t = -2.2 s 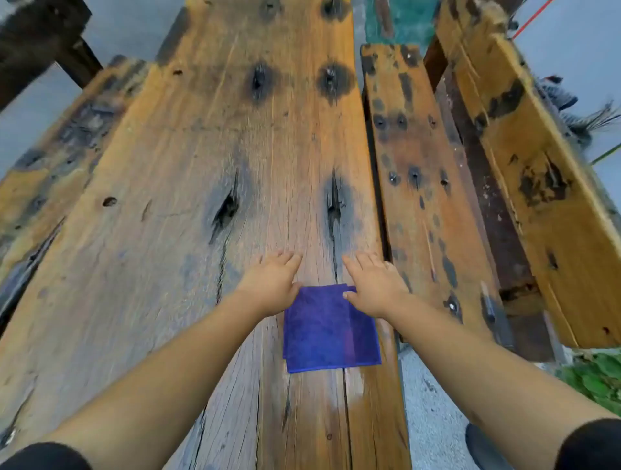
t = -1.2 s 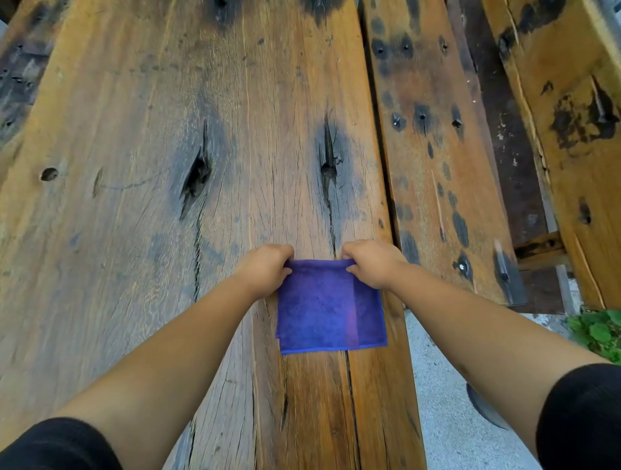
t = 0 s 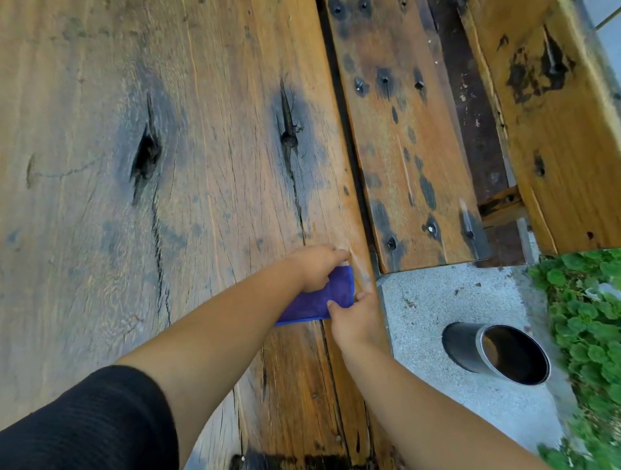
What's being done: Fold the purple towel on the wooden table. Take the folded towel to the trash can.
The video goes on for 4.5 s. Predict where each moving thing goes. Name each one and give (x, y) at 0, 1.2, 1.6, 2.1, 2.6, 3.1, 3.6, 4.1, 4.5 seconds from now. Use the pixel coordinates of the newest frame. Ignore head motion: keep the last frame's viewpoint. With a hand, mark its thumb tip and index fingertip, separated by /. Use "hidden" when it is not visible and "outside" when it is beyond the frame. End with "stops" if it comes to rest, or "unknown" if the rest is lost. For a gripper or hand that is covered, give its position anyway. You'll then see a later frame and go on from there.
purple towel: (320, 300) (278, 297) (277, 305) (321, 364) outside outside outside outside (562, 414)
left hand: (321, 274)/(340, 261) (268, 290)/(248, 278) (269, 306)/(261, 300) (297, 334)/(293, 324) outside outside outside outside (558, 395)/(574, 398)
right hand: (330, 299)/(350, 296) (285, 291)/(311, 272) (280, 309)/(286, 295) (325, 361)/(318, 326) outside outside outside outside (564, 417)/(570, 408)

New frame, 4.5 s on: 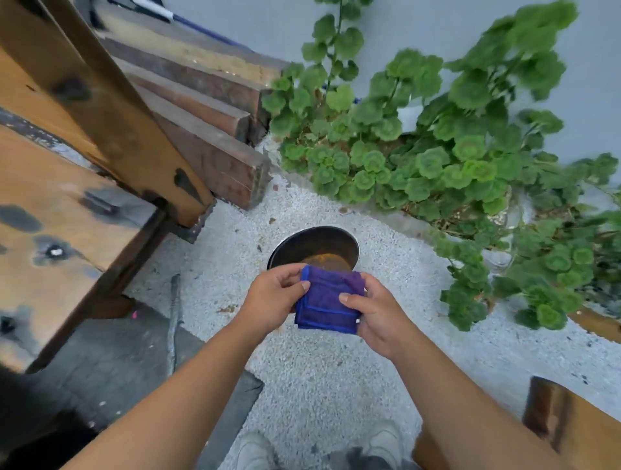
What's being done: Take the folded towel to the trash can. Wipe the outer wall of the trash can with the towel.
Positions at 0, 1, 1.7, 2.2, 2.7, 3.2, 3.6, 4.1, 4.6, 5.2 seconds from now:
purple towel: (330, 299) (373, 244) (311, 254) (308, 254) (326, 259) (338, 269) (333, 265) (335, 264) (342, 264) (299, 256)
black trash can with silver rim: (313, 253) (309, 261) (303, 289) (293, 286) (299, 286) (299, 284) (301, 284) (295, 282) (299, 282) (301, 279)
left hand: (305, 285)/(316, 269) (338, 283)/(326, 285) (301, 280)/(289, 243) (283, 282)/(267, 248) (294, 285)/(279, 248) (296, 271)/(282, 244) (307, 272)/(295, 242) (290, 262)/(278, 238) (298, 289)/(286, 253) (295, 271)/(280, 240)
right hand: (338, 299)/(339, 279) (377, 244)/(389, 237) (301, 260)/(312, 246) (297, 258)/(301, 244) (313, 261)/(319, 247) (325, 274)/(331, 261) (319, 267)/(325, 255) (324, 268)/(329, 256) (331, 264)/(338, 254) (287, 268)/(293, 249)

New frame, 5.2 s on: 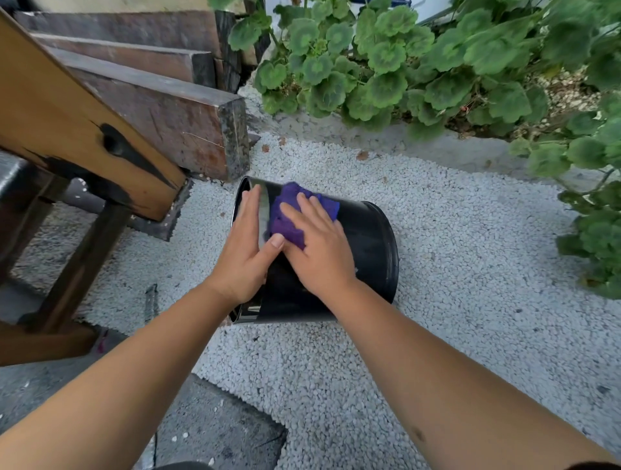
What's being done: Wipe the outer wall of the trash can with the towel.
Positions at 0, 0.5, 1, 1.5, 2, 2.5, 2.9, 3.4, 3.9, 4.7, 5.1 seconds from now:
purple towel: (296, 212) (373, 225) (365, 215) (280, 203) (380, 226) (373, 207) (371, 204) (307, 196) (330, 200) (378, 198) (356, 174)
black trash can with silver rim: (312, 257) (307, 256) (313, 260) (323, 254) (313, 254) (314, 257) (323, 260) (326, 248) (319, 250) (305, 245) (299, 250)
left hand: (285, 231)/(258, 190) (274, 265)/(256, 208) (281, 237)/(255, 198) (278, 213)/(274, 187) (269, 214)/(262, 188) (269, 203)/(274, 174) (299, 253)/(293, 200) (311, 199)/(291, 195) (289, 181)/(275, 185) (269, 263)/(249, 205) (238, 218)/(220, 186)
right hand: (277, 234)/(284, 204) (354, 236)/(365, 216) (362, 205)/(360, 219) (264, 211)/(260, 186) (372, 234)/(377, 220) (362, 215)/(369, 211) (359, 211)/(369, 218) (298, 207)/(304, 186) (322, 210)/(331, 189) (361, 209)/(377, 190) (352, 176)/(362, 191)

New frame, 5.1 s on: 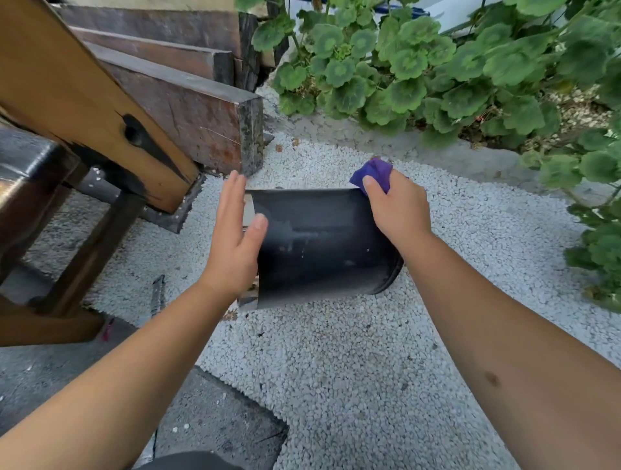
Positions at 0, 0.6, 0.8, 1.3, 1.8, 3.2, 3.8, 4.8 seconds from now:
purple towel: (374, 175) (298, 185) (304, 196) (377, 201) (348, 204) (299, 218) (387, 224) (376, 240)
black trash can with silver rim: (315, 245) (331, 244) (328, 243) (319, 244) (319, 247) (329, 269) (328, 267) (308, 266)
left hand: (262, 209)/(243, 178) (287, 186)/(266, 151) (281, 178)/(267, 157) (288, 181)/(272, 163) (277, 187)/(268, 171) (290, 205)/(279, 181) (288, 194)/(284, 177) (280, 289)/(244, 234)
right hand: (370, 177)/(377, 192) (289, 205)/(295, 190) (293, 218)/(297, 190) (366, 222)/(367, 202) (337, 226)/(345, 192) (278, 244)/(279, 211) (372, 232)/(382, 216) (360, 257)/(372, 233)

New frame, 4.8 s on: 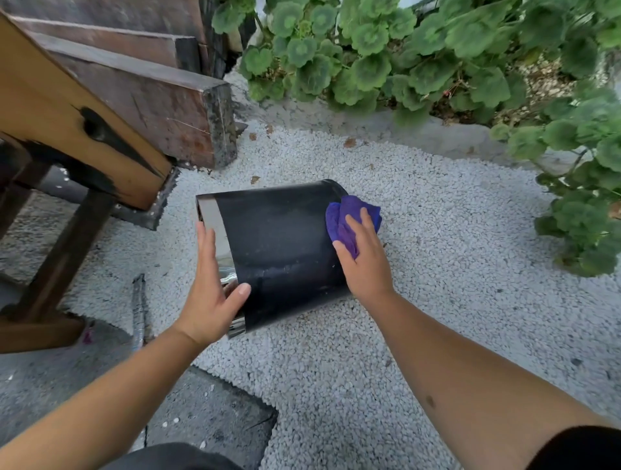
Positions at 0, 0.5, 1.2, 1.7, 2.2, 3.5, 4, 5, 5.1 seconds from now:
purple towel: (350, 222) (342, 211) (367, 217) (372, 213) (355, 186) (352, 203) (358, 197) (326, 181) (295, 180)
black trash can with silver rim: (281, 252) (293, 239) (296, 230) (295, 231) (294, 233) (285, 239) (287, 239) (297, 233) (299, 230)
left hand: (251, 276)/(212, 223) (286, 243)/(248, 193) (274, 214)/(244, 176) (299, 275)/(264, 218) (261, 205)/(238, 174) (229, 205)/(213, 183) (264, 253)/(215, 195) (252, 214)/(238, 184) (257, 209)/(241, 179)
right hand: (335, 240)/(346, 215) (326, 227)/(337, 205) (346, 226)/(361, 210) (357, 222)/(370, 208) (347, 185)/(354, 202) (337, 216)/(349, 196) (345, 206)/(358, 193) (319, 179)/(324, 180) (286, 180)/(295, 176)

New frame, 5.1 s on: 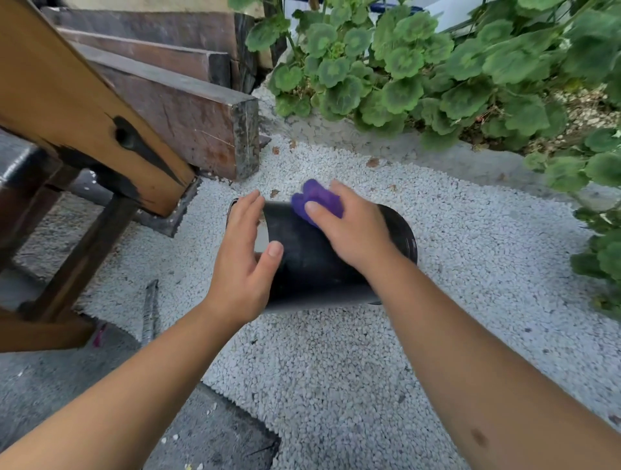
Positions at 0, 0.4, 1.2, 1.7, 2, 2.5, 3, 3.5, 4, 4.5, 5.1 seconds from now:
purple towel: (317, 202) (286, 207) (277, 205) (366, 204) (376, 200) (376, 177) (352, 190) (301, 213) (391, 201) (404, 192) (303, 230)
black trash can with silver rim: (318, 255) (325, 250) (329, 245) (310, 243) (308, 245) (315, 240) (313, 250) (318, 252) (314, 250) (316, 232) (308, 218)
left hand: (278, 233)/(263, 197) (269, 216)/(250, 190) (267, 203)/(261, 182) (245, 191)/(241, 174) (258, 212)/(239, 174) (268, 192)/(245, 159) (261, 187)/(254, 168) (257, 185)/(250, 171) (260, 183)/(264, 172) (289, 256)/(293, 222) (268, 196)/(283, 194)
right hand: (309, 203)/(317, 197) (289, 221)/(291, 211) (271, 224)/(275, 199) (350, 220)/(362, 196) (360, 215)/(372, 191) (370, 175)/(374, 190) (342, 196)/(349, 188) (289, 242)/(301, 213) (381, 212)/(395, 195) (393, 201)/(409, 188) (283, 260)/(296, 235)

